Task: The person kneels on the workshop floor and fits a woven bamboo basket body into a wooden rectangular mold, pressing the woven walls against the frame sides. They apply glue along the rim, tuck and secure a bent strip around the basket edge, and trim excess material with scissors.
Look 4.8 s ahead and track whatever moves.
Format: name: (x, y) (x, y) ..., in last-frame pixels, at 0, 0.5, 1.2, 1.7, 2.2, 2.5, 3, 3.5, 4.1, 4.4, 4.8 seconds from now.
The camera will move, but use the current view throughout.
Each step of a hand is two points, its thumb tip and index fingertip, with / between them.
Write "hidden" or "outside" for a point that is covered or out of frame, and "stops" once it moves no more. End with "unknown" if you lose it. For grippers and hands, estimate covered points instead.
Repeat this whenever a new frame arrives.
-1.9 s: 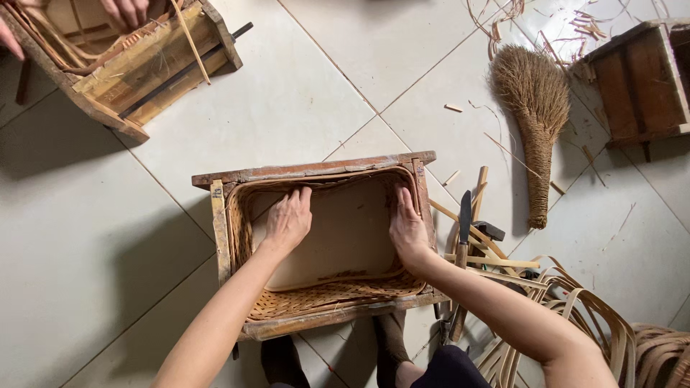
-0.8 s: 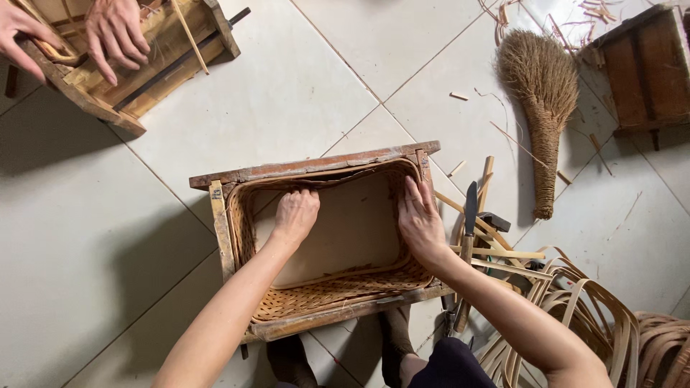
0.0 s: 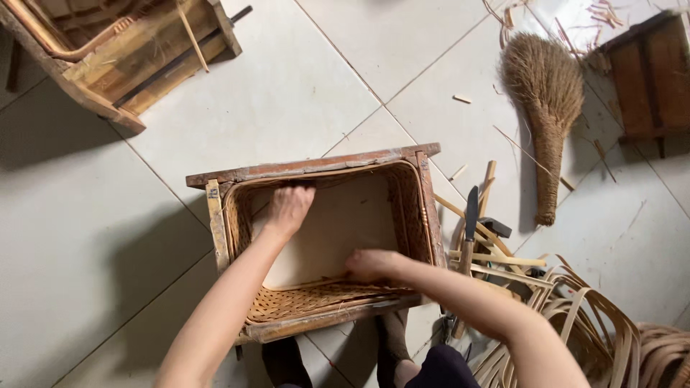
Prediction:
green-handled scissors: hidden hidden hidden hidden hidden (483, 279) (475, 277) (470, 272) (479, 322) (434, 316) (417, 308)
left hand: (304, 191)/(306, 197) (276, 278)/(275, 270) (305, 281)/(316, 281) (359, 308)/(366, 298) (349, 316)/(360, 302) (346, 314)/(354, 302) (351, 312)/(357, 299) (362, 311)/(367, 297) (375, 304)/(378, 292) (370, 304)/(373, 293) (370, 302)/(372, 293)
right hand: (347, 271)/(351, 271) (339, 275)/(336, 263) (353, 288)/(337, 287) (482, 223)/(474, 213) (483, 296)/(479, 290) (471, 315)/(469, 310) (470, 280)/(477, 272) (461, 274)/(481, 271) (460, 320)/(469, 313) (431, 327)/(443, 294) (417, 319)/(426, 287)

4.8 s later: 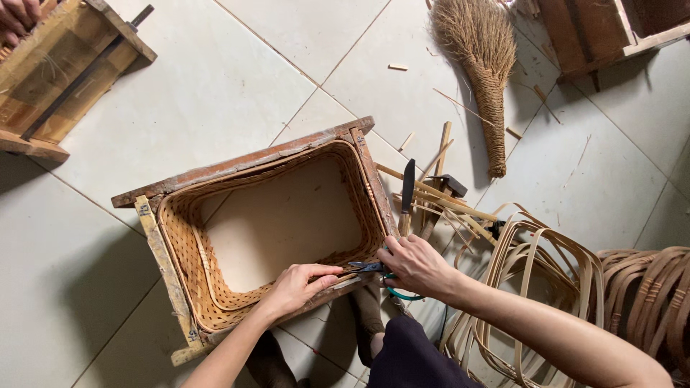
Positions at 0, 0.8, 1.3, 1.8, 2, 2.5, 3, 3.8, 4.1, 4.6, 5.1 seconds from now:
green-handled scissors: (384, 276) (377, 274) (374, 273) (366, 272) (366, 272) (359, 268) (359, 273) (350, 274) (350, 274) (347, 273) (343, 274)
left hand: (335, 281)/(338, 271) (321, 282)/(327, 273) (321, 281)/(326, 273) (319, 288)/(323, 274) (299, 300)/(305, 281) (292, 295)/(299, 284) (293, 293)/(299, 284) (293, 293)/(299, 284) (293, 293)/(299, 283) (265, 310)/(271, 293) (265, 302)/(270, 293)
right hand: (386, 287)/(389, 254) (382, 281)/(384, 251) (382, 283)/(382, 255) (374, 284)/(371, 256) (375, 283)/(372, 256) (366, 284)/(360, 251) (368, 287)/(367, 256) (357, 288)/(356, 255) (355, 291)/(357, 258) (352, 291)/(355, 259) (346, 290)/(346, 259)

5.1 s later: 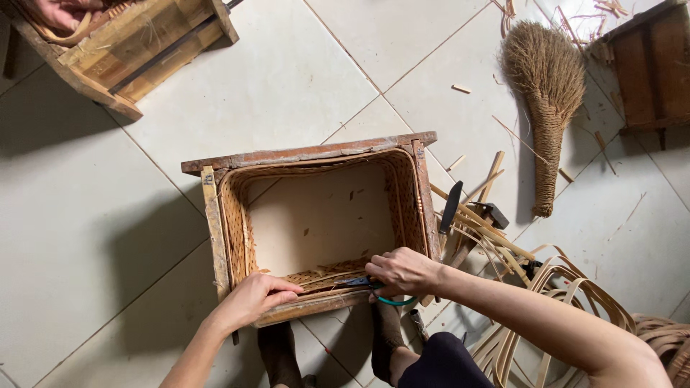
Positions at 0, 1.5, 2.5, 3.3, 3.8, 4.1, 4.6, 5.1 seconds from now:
green-handled scissors: (373, 286) (353, 284) (338, 284) (329, 285) (323, 289) (323, 289) (319, 291) (313, 293)
left hand: (295, 297)/(300, 289) (296, 293)/(298, 286) (296, 292)/(296, 282) (279, 297)/(281, 290) (275, 292)/(277, 286) (274, 287)/(278, 282) (276, 287)/(280, 284) (266, 263)/(274, 260)
right hand: (374, 303)/(379, 272) (355, 300)/(366, 271) (339, 299)/(348, 267) (328, 302)/(343, 271) (319, 305)/(333, 274) (319, 307)/(334, 274) (315, 308)/(327, 277) (313, 311)/(325, 279)

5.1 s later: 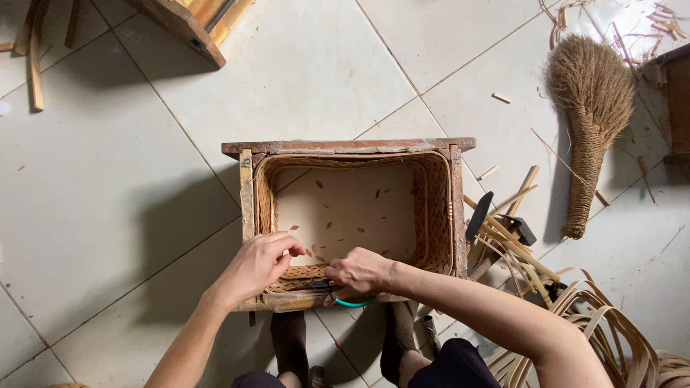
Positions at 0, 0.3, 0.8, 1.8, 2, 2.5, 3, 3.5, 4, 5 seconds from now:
green-handled scissors: (331, 289) (325, 290) (439, 225) (545, 219) stops
wooden-handled knife: (473, 233) (473, 233) (473, 233) (471, 237) (499, 240) (439, 311) (430, 308) (422, 301) (427, 327) (495, 329)
left hand: (291, 254)/(298, 252) (297, 248)/(304, 246) (332, 279)/(336, 267) (339, 302)/(342, 291) (342, 300)/(345, 289) (347, 297)/(348, 287) stops
right hand: (329, 307)/(343, 277) (324, 306)/(336, 276) (432, 212)/(430, 202) (473, 230)/(489, 210) (500, 234)/(509, 210) (391, 312)/(381, 280) (387, 304)/(374, 286) (385, 299)/(372, 288) (385, 318)/(376, 284) (468, 289)/(468, 295)

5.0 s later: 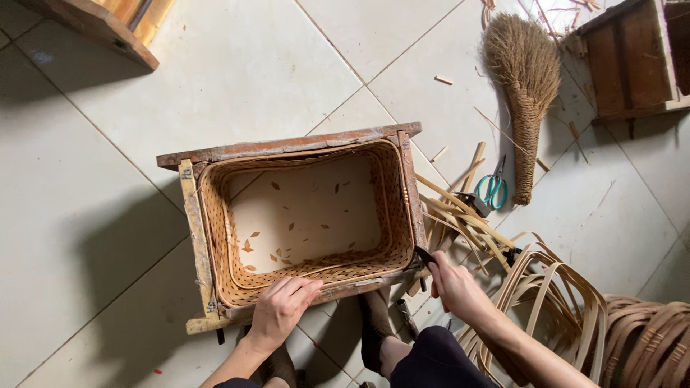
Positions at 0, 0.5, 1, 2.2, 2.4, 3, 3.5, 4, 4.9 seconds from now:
wooden-handled knife: (458, 296) (496, 296) (502, 291) (452, 221) (470, 225) (493, 308) outside outside hidden
long bent bamboo rim strip: hidden hidden hidden hidden hidden hidden (545, 353) (523, 235) (612, 211)
left hand: (316, 295)/(318, 282) (316, 296)/(317, 285) (317, 294)/(318, 284) (280, 159)/(281, 150) (277, 160)/(279, 151) (268, 171)/(262, 152) (304, 233)/(307, 205) (405, 276)/(404, 232) (429, 294)/(443, 270)
right hand: (430, 263)/(431, 269) (432, 264)/(434, 273) (435, 260)/(435, 269) (415, 197)/(420, 199) (418, 196)/(418, 203) (433, 253)/(435, 253) (521, 344)/(528, 334) (435, 289)/(439, 268) (536, 277)/(546, 229)

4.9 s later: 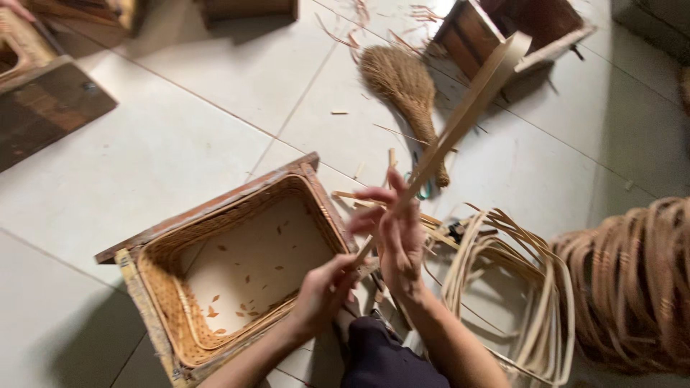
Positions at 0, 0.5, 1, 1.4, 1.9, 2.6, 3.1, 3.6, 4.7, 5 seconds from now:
long bent bamboo rim strip: (437, 153) (320, 190) (275, 224) (270, 227) (285, 233) (263, 229) (264, 235) (262, 246) (256, 249) (256, 247)
left hand: (354, 275)/(361, 252) (167, 240)/(170, 223) (220, 335)/(218, 322) (217, 334)/(214, 326) (222, 336)/(217, 328) (236, 349)/(214, 334) (241, 359)/(219, 336) (241, 361)/(219, 345) (241, 364)/(218, 350) (241, 356)/(218, 346)
right hand: (391, 220)/(388, 182) (330, 295)/(296, 291) (270, 321)/(239, 315) (281, 308)/(248, 311) (281, 321)/(250, 316) (260, 311)/(243, 317) (265, 316)/(251, 318) (302, 199)/(298, 183) (329, 193)/(338, 192) (364, 277)/(342, 249)

